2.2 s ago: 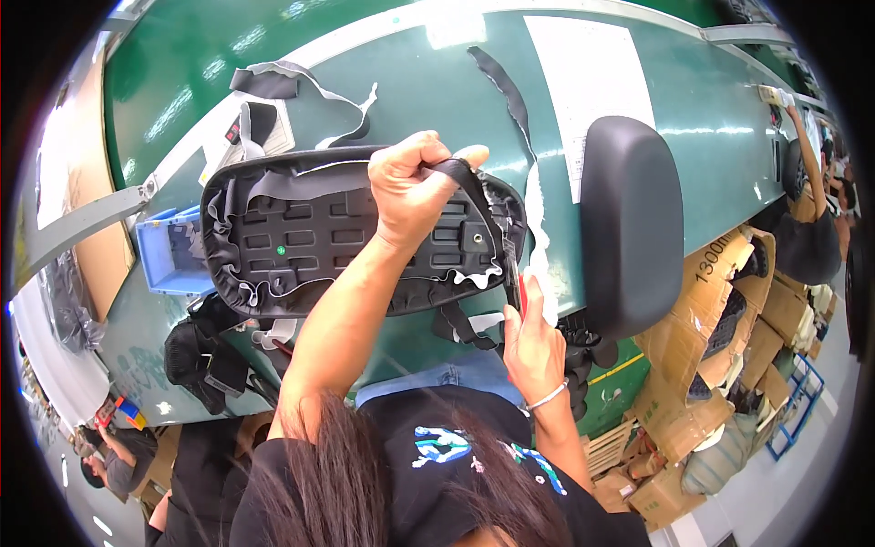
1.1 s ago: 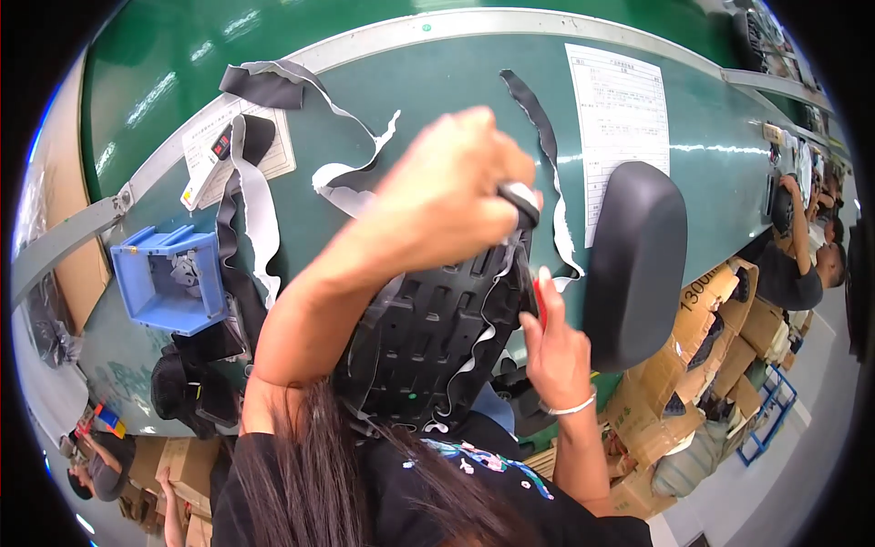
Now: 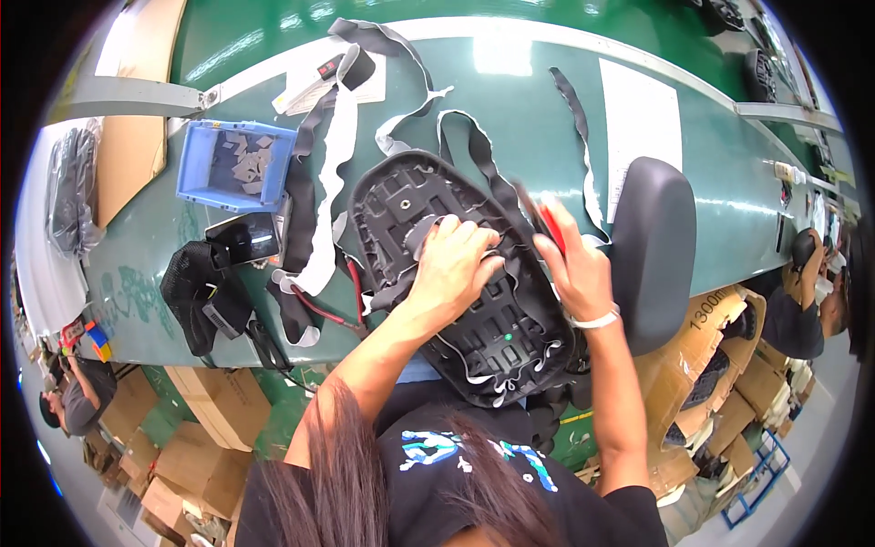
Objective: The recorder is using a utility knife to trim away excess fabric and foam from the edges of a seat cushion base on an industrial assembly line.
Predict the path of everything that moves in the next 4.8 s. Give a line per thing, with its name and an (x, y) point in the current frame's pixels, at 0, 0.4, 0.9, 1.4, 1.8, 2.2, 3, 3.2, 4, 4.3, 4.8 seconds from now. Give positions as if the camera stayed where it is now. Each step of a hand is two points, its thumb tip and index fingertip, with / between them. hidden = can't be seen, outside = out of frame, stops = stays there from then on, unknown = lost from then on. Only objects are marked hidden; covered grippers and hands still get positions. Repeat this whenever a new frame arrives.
red utility knife: (545, 223) (536, 266) (580, 358) (581, 342) (578, 323) (589, 272) (591, 210) (601, 234) (548, 345) (619, 147) outside
black seat cushion: (462, 278) (466, 287) (511, 284) (494, 287) (483, 263) (466, 241) (516, 201) (543, 150) (519, 208) (456, 126) outside
black and white fabric strip: (427, 239) (496, 262) (449, 349) (463, 283) (465, 274) (446, 234) (538, 88) (555, 79) (253, 196) (410, 209) (543, 282)
left hand: (496, 262)/(494, 236) (496, 267)/(469, 267) (312, 368)/(273, 360) (561, 340)/(548, 333) (559, 270)/(554, 268) (559, 242)/(551, 237) (503, 75)/(526, 102) (583, 145)/(561, 124) (274, 110)/(266, 109) (383, 158)/(389, 168) (522, 336)/(537, 328)
right hand: (539, 243)/(553, 200) (553, 294)/(537, 253) (580, 374)/(584, 344) (576, 367)/(587, 334) (569, 342)/(590, 307) (582, 297)/(597, 258) (595, 245)/(590, 198) (605, 264)/(607, 216) (537, 338)/(569, 318) (596, 134)/(595, 127) outside

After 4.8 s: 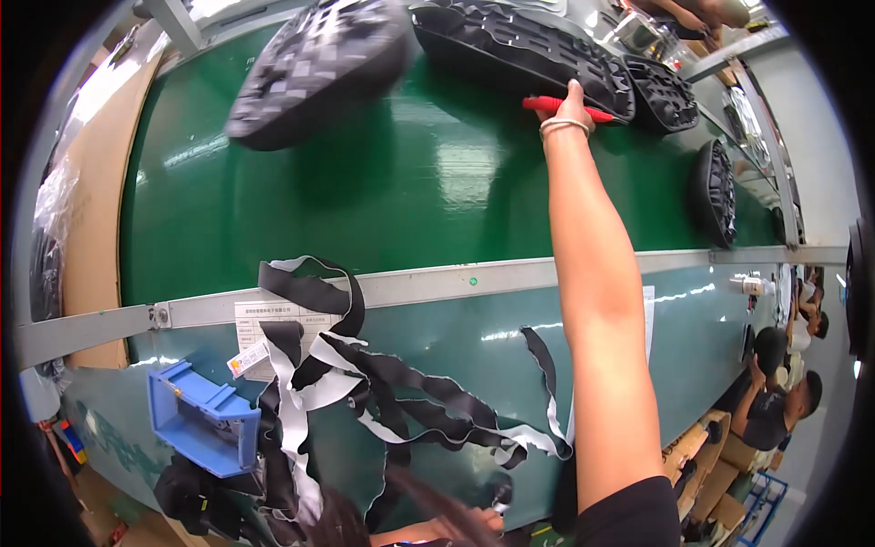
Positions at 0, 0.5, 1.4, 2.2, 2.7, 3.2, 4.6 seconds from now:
red utility knife: (563, 108) (689, 344) (665, 514) (517, 489) (502, 514) (511, 534) outside
black seat cushion: (522, 57) (615, 343) outside outside outside outside outside
red-handled cutting pliers: hidden hidden (332, 519) (335, 446) stops
black and white fabric strip: (498, 498) (468, 519) (391, 544) hidden hidden hidden hidden
black and white fabric strip: hidden hidden hidden hidden (474, 520) (488, 524) (493, 532)
left hand: (480, 535)/(493, 526) (373, 441)/(334, 416) (359, 514)/(337, 512) (419, 507)/(404, 499) (479, 516)/(467, 524) (469, 526)/(464, 526) (504, 516)/(476, 523)
right hand: (571, 79)/(581, 112) (689, 320)/(684, 314) (650, 516)/(656, 494) (493, 496)/(519, 464) (503, 528)/(513, 505) (512, 546)/(518, 524) outside

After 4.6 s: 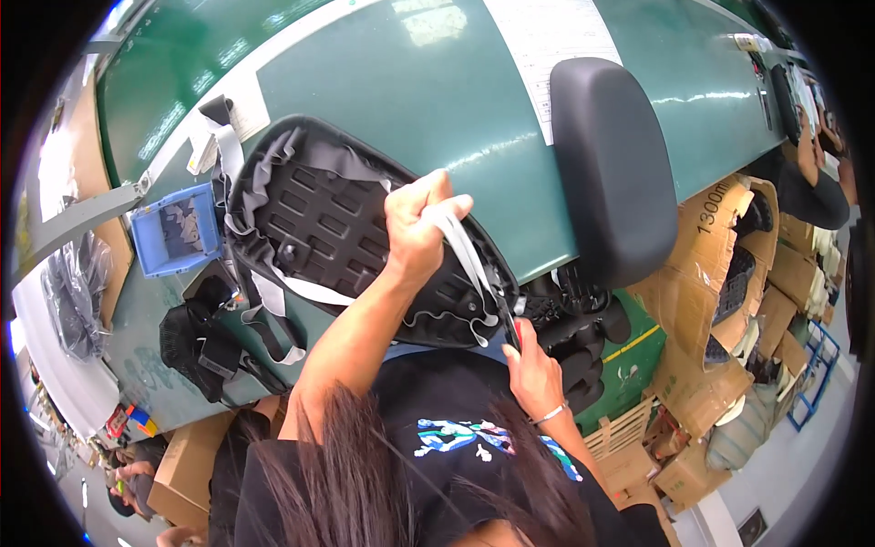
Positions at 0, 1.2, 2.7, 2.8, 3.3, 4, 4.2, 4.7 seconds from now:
red utility knife: (515, 328) (514, 165) (416, 16) outside outside outside outside (700, 452)
black seat cushion: (369, 235) (408, 234) (372, 221) (372, 221) (356, 200) (305, 178) (305, 178) (360, 201)
black seat cushion: hidden hidden hidden hidden outside (530, 84) stops
black seat cushion: outside outside outside outside outside outside outside (700, 351)
black and white fabric strip: (458, 235) (439, 91) (312, 224) (312, 230) (328, 236) (290, 284) stops
left hand: (462, 205)/(428, 221) (459, 68)/(470, 98) (313, 245)/(283, 244) (327, 251)/(291, 253) (325, 247)/(300, 250) (265, 273)/(246, 251) (341, 125)/(319, 101) (469, 230)/(461, 214)
right hand: (506, 350)/(522, 317) (513, 192)/(518, 159) (385, 36)/(397, 29) outside outside outside outside (701, 428)/(714, 413)

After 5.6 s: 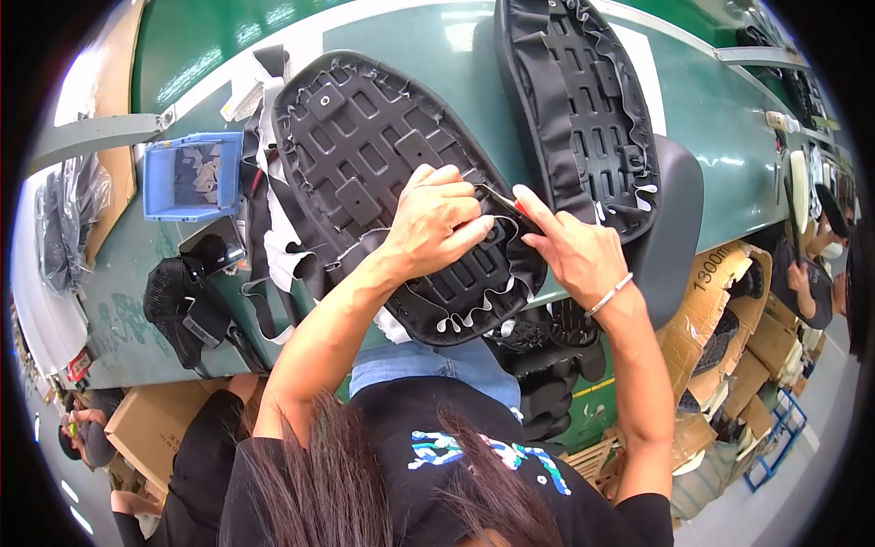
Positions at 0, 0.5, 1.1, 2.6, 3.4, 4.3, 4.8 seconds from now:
red utility knife: (517, 208) (556, 243) (545, 248) (521, 167) (514, 313) (612, 158) (543, 241)
black seat cushion: (406, 198) (396, 185) (379, 177) (406, 229) (401, 225) (401, 225) hidden
black seat cushion: (581, 116) (581, 116) (581, 116) (581, 116) (581, 116) (520, 139) (433, 260)
black and white fabric strip: (481, 226) (510, 230) (512, 206) (455, 150) (273, 218) (413, 332) hidden
left hand: (488, 227)/(457, 231) (507, 225)/(471, 227) (514, 187)/(487, 183) (450, 148)/(431, 130) (182, 183)/(177, 184) (391, 312)/(409, 279) (422, 267)/(407, 252)
right hand: (537, 242)/(525, 191) (559, 265)/(561, 222) (535, 272)/(558, 226) (534, 206)/(518, 146) (486, 311)/(509, 285) (593, 175)/(607, 146) (531, 258)/(537, 226)

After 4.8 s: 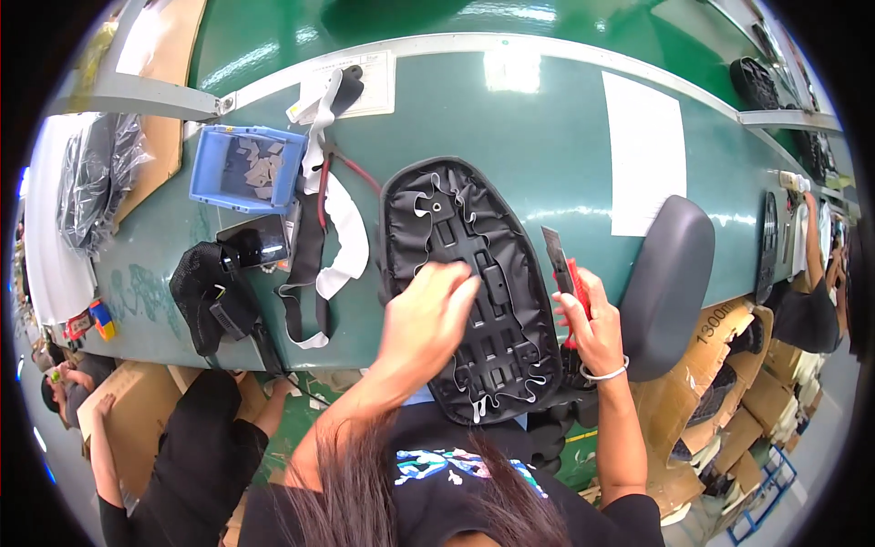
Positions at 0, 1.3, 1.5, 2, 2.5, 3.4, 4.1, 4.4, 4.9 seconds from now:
red utility knife: (573, 284) (552, 358) (551, 369) (542, 374) (604, 261) (626, 246) (596, 253) (538, 352) (556, 322)
black seat cushion: (469, 290) (456, 301) (445, 289) (431, 276) (467, 207) (493, 242) (498, 234) (543, 179) (449, 214)
black and white fabric strip: hidden (501, 346) (436, 322) (478, 261) (508, 144) (535, 173) (549, 233) (533, 105) (434, 214)
left hand: (467, 294)/(454, 280) (483, 265)/(486, 293) (447, 271)/(445, 259) (530, 361)/(513, 352) (622, 206)/(600, 206) (563, 134)/(553, 142) (567, 207)/(562, 185) (563, 103)/(574, 76) (411, 244)/(374, 222)
right hand: (561, 299)/(569, 271) (556, 387)/(556, 354) (551, 399)/(558, 366) (532, 399)/(550, 365) (603, 289)/(616, 251) (617, 273)/(625, 230) (586, 282)/(603, 236) (524, 373)/(556, 335) (546, 331)/(566, 310)

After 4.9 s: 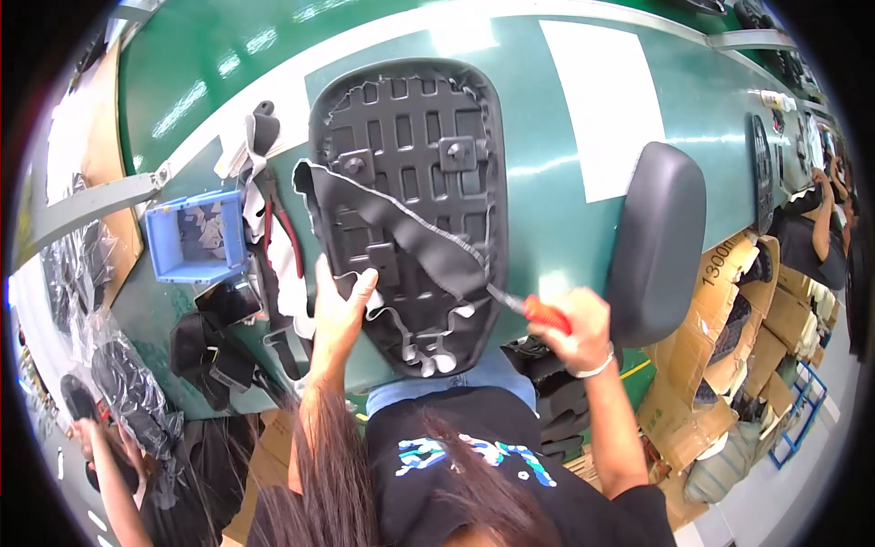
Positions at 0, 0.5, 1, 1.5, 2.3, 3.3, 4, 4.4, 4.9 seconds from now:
red utility knife: (540, 313) (530, 275) (545, 324) (578, 354) (586, 300) (556, 273) (637, 51) outside (571, 312)
black seat cushion: (410, 216) (445, 347) (463, 354) (479, 351) (438, 298) (470, 257) (358, 59) outside outside
black seat cushion: hidden hidden hidden hidden hidden outside outside outside (448, 226)
black and white fabric strip: (390, 226) (503, 336) (485, 345) (528, 357) (490, 318) (352, 158) (370, 181) (553, 331) hidden
left hand: (372, 267)/(333, 249) (508, 347)/(488, 332) (518, 341)/(491, 349) (519, 374)/(509, 362) (540, 276)/(539, 267) (249, 177)/(253, 186) (338, 132)/(358, 127) (511, 341)/(517, 322) (388, 198)/(360, 186)
right hand: (531, 324)/(548, 300) (526, 301)/(532, 271) (563, 341)/(546, 318) (581, 370)/(583, 345) (590, 322)/(593, 287) (552, 304)/(574, 256) (608, 45)/(616, 51) outside (550, 326)/(562, 306)

